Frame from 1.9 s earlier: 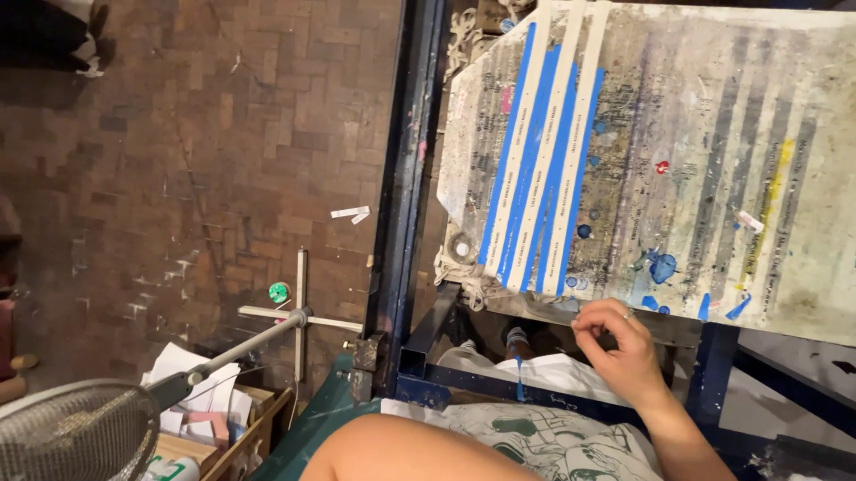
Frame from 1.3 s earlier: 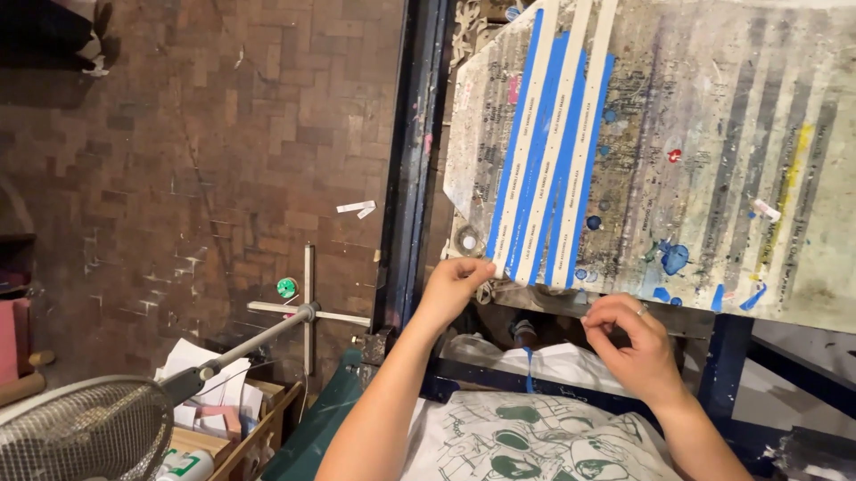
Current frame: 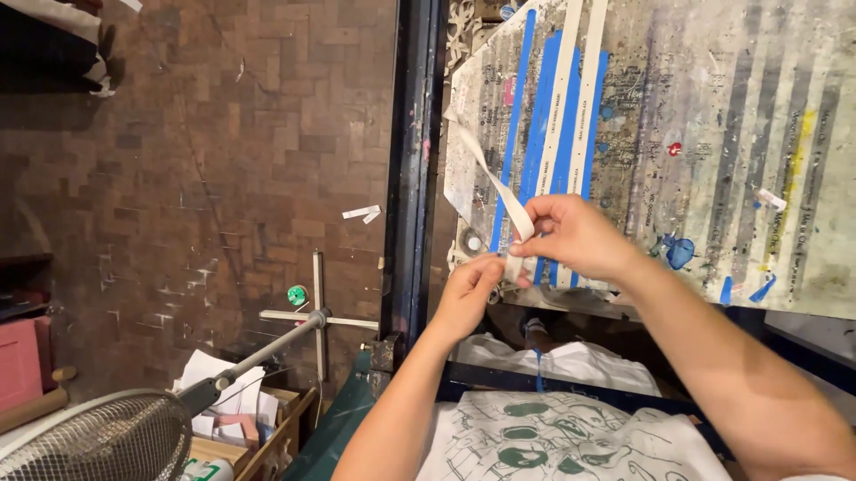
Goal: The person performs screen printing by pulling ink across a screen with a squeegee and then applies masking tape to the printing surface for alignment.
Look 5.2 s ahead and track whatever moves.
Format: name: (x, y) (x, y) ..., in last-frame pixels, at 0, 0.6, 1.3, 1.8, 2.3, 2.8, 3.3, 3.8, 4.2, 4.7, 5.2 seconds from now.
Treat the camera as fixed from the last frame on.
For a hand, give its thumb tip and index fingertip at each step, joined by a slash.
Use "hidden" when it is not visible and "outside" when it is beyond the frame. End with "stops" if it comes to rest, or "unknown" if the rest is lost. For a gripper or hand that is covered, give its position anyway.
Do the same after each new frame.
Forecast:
cream fabric ribbon: (492, 180) (482, 193) (483, 191) (483, 194) (483, 193) (483, 193) (484, 194) (498, 166) (509, 108) (489, 141) (527, 130)
left hand: (508, 261)/(526, 265) (496, 274)/(497, 268) (494, 271)/(499, 275) (500, 279)/(505, 284) (496, 281)/(501, 286) (495, 280)/(499, 285) (490, 271)/(490, 259) (516, 116)/(526, 123) (508, 43)/(519, 52) (489, 236)/(486, 228) (572, 89)/(549, 105)
right hand: (515, 252)/(516, 238) (504, 255)/(515, 245) (506, 256)/(517, 246) (504, 255)/(513, 247) (508, 252)/(514, 244) (509, 252)/(515, 244) (509, 251)/(514, 244) (506, 244)/(515, 243) (509, 251)/(520, 247) (516, 260)/(515, 259) (508, 254)/(532, 200)

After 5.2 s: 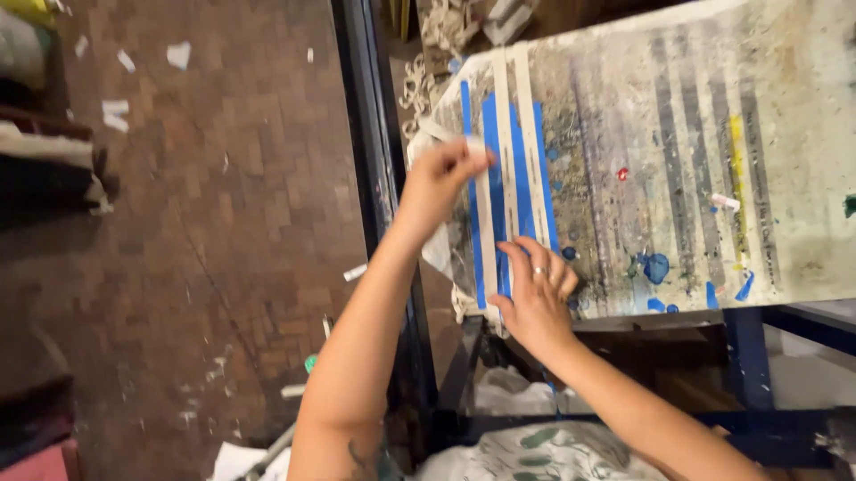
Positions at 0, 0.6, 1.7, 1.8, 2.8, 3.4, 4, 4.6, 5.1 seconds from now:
cream fabric ribbon: (480, 187) (481, 168) (480, 173) (480, 174) (482, 180) (480, 181) (481, 195) (481, 187) (481, 187)
left hand: (504, 153)/(488, 169) (480, 77)/outside (476, 78)/(465, 7) (476, 78)/(466, 10) (484, 78)/(460, 38) (493, 170)/(474, 84) (486, 192)/(472, 106) (488, 193)/(480, 74) (513, 183)/(481, 135)
right hand: (493, 301)/(501, 248) (492, 300)/(489, 242) (489, 297)/(487, 255) (489, 298)/(487, 255) (510, 298)/(480, 227) (500, 294)/(477, 201) (498, 307)/(476, 228) (511, 366)/(491, 305) (516, 364)/(492, 311)

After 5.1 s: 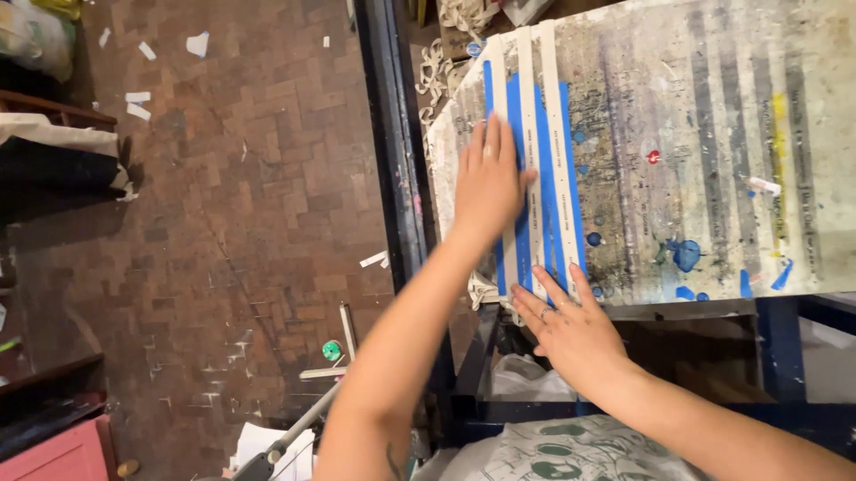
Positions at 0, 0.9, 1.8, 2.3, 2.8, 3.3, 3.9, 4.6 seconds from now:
cream fabric ribbon: (532, 163) (532, 163) (584, 192) (547, 200) (529, 188) (527, 188) (529, 190) (537, 179)
left hand: (538, 168)/(504, 119) (526, 326)/(518, 303) (602, 362)/(654, 334) (562, 358)/(588, 335) (537, 319)/(546, 317) (542, 317)/(550, 317) (541, 318)/(550, 318) (545, 267)/(537, 252)
right hand: (538, 353)/(513, 299) (555, 338)/(540, 322) (604, 380)/(596, 380) (551, 296)/(542, 282) (540, 304)/(547, 288) (543, 301)/(549, 287) (543, 297)/(550, 285) (544, 289)/(550, 281)

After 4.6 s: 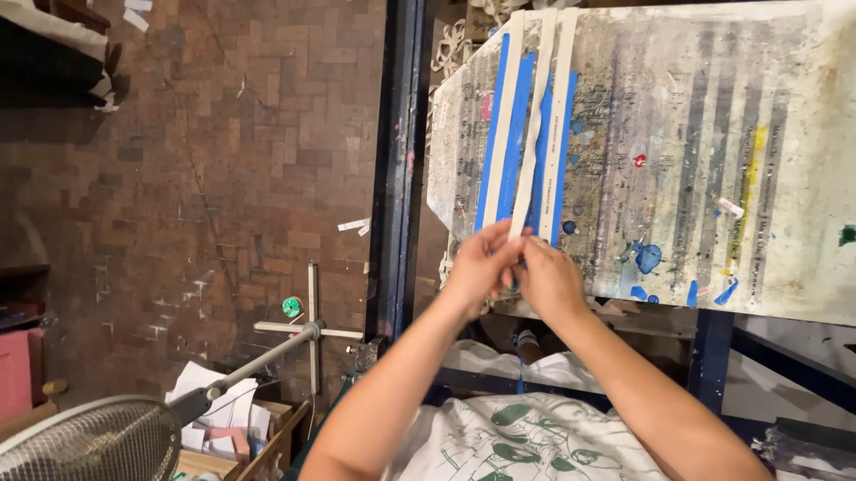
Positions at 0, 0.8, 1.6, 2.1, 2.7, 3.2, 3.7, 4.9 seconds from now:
cream fabric ribbon: (530, 150) (537, 129) (538, 123) (539, 126) (531, 149) stops
cream fabric ribbon: (554, 147) (554, 147) (554, 147) (554, 147) (554, 147) (554, 147) (553, 160) (555, 174)
left hand: (518, 241)/(514, 228) (548, 33)/outside (559, 34)/outside (540, 121)/(532, 49) (524, 185)/(534, 139) (496, 297)/(506, 280) (525, 324)/(535, 302) (546, 331)/(579, 314)
right hand: (512, 268)/(519, 261) (512, 268)/(511, 214) (511, 271)/(514, 207) (507, 272)/(515, 207) (508, 300)/(509, 255) (517, 328)/(524, 316) (549, 306)/(544, 300) (550, 272)/(550, 264)

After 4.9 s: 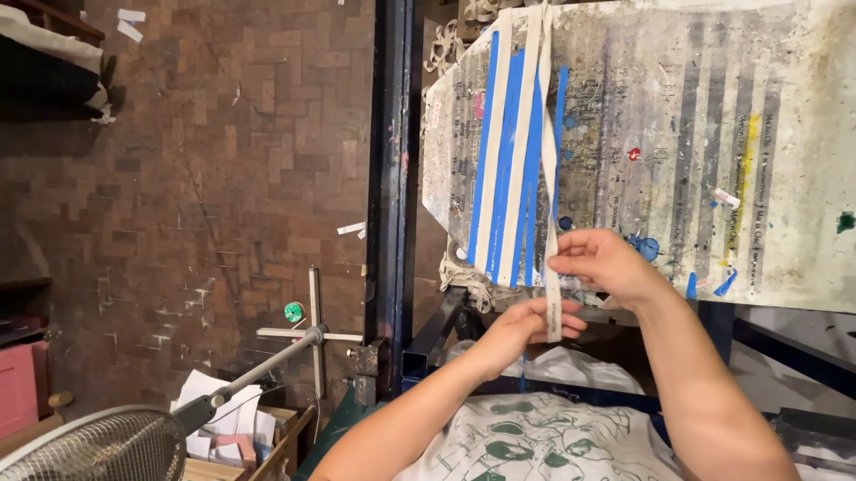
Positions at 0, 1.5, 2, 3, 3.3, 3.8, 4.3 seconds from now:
cream fabric ribbon: (550, 167) (549, 152) (569, 154) (551, 148) (551, 148) (556, 150) (563, 162)
left hand: (546, 325)/(578, 306) (548, 307)/(544, 306) (610, 26)/(618, 39) (575, 28)/outside (577, 27)/outside (573, 113)/(560, 48) (562, 151)/(575, 51)
right hand: (548, 266)/(547, 257) (544, 284)/(550, 266) (543, 280)/(557, 238) (545, 280)/(550, 221) (550, 280)/(541, 218) (575, 279)/(548, 198) (570, 272)/(555, 189)

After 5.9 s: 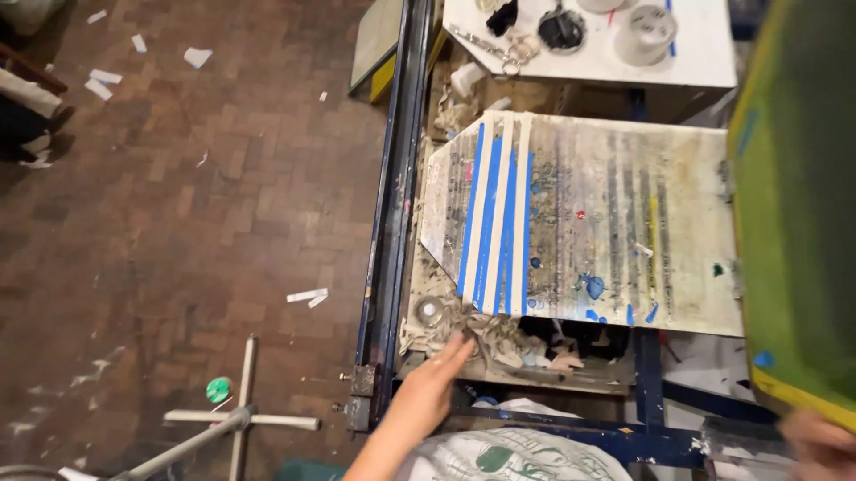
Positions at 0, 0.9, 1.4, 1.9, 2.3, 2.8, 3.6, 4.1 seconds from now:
green mesh printing screen: hidden (549, 258) (554, 234) stops
ink-stained squeegee: (742, 448) (742, 448) (751, 467) (713, 316) (506, 126) (506, 152) (494, 290) (500, 288)
left hand: (463, 385)/(475, 347) (349, 393)/(358, 367) (440, 349)/(455, 327) (461, 256)/(477, 231) (509, 140)/(503, 89) (492, 150)/(494, 144) (478, 286)/(479, 280) (483, 290)/(481, 283)

